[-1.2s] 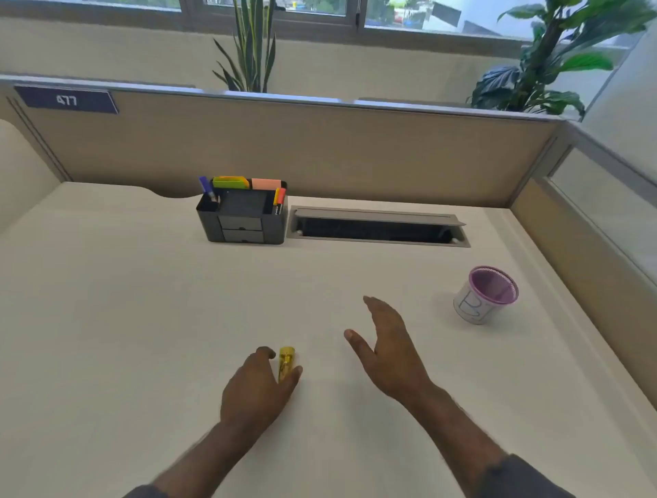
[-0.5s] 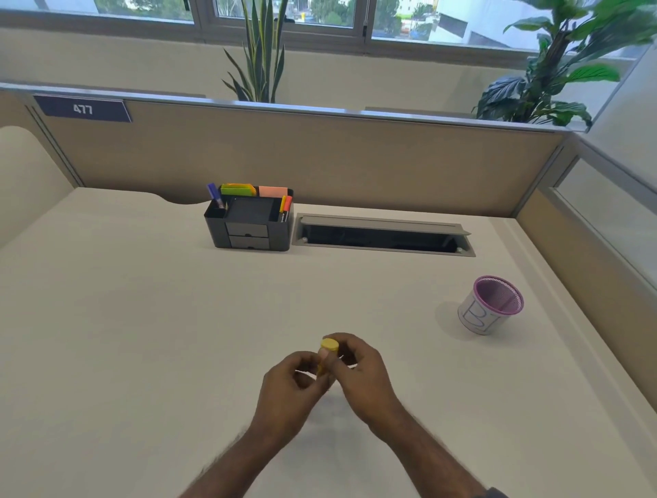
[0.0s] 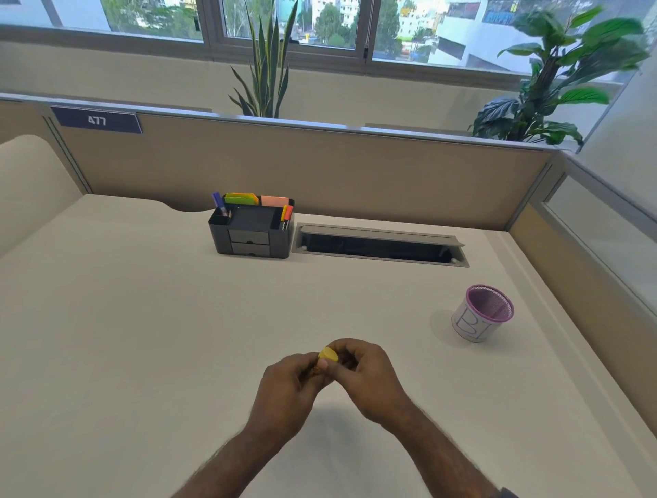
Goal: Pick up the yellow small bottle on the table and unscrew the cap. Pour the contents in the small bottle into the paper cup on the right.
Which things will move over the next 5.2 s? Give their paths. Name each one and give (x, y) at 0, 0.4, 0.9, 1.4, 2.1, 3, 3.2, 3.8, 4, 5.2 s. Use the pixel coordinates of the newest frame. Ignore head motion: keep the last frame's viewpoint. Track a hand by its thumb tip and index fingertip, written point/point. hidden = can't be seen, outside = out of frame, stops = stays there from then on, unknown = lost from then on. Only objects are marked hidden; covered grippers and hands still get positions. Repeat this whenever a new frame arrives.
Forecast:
small yellow translucent bottle: (318, 364) (317, 366) (315, 367) (304, 370) (311, 373) (447, 318) (491, 306) (520, 306) (518, 305) (519, 300)
small yellow bottle cap: (328, 354) (330, 352) (349, 331) (348, 358) (332, 389) stops
left hand: (328, 371)/(337, 359) (331, 365)/(340, 357) (323, 378)/(324, 365) (312, 381)/(309, 364) (320, 384)/(318, 363) (402, 327)/(385, 305) (426, 344)/(399, 313) (412, 355)/(388, 321) stops
right hand: (320, 360)/(321, 361) (321, 360)/(321, 360) (340, 335)/(342, 338) (340, 368)/(345, 353) (330, 394)/(335, 362) (442, 332)/(450, 316) (487, 317)/(492, 300) (517, 312)/(525, 303) (520, 309)/(524, 298) (513, 299)/(521, 291)

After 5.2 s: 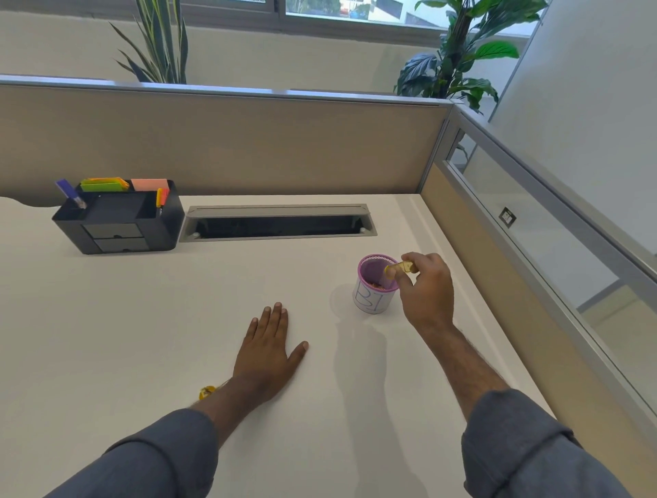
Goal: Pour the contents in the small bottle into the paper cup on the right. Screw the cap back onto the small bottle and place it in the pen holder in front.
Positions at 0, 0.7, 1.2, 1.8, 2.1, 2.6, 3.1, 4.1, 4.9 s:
small yellow translucent bottle: (400, 268) (390, 276) (335, 288) (211, 310) (168, 326) (161, 334) (160, 331) (62, 233) hidden
small yellow bottle cap: (207, 392) (208, 391) (209, 389) (171, 316) (149, 308) (143, 325) (143, 321) (56, 212) (71, 211)
left hand: (302, 341)/(281, 306) (283, 349)/(271, 320) (206, 394)/(219, 385) (159, 305)/(173, 314) (131, 303)/(154, 301) (125, 327)/(151, 308) (137, 327)/(151, 307) (56, 220)/(53, 199) (62, 213)/(66, 201)
right hand: (394, 267)/(403, 258) (386, 286)/(390, 278) (328, 301)/(331, 288) (215, 327)/(220, 303) (184, 338)/(178, 314) (183, 333)/(169, 321) (174, 334)/(164, 322) (50, 226)/(63, 224) (67, 211)/(73, 213)

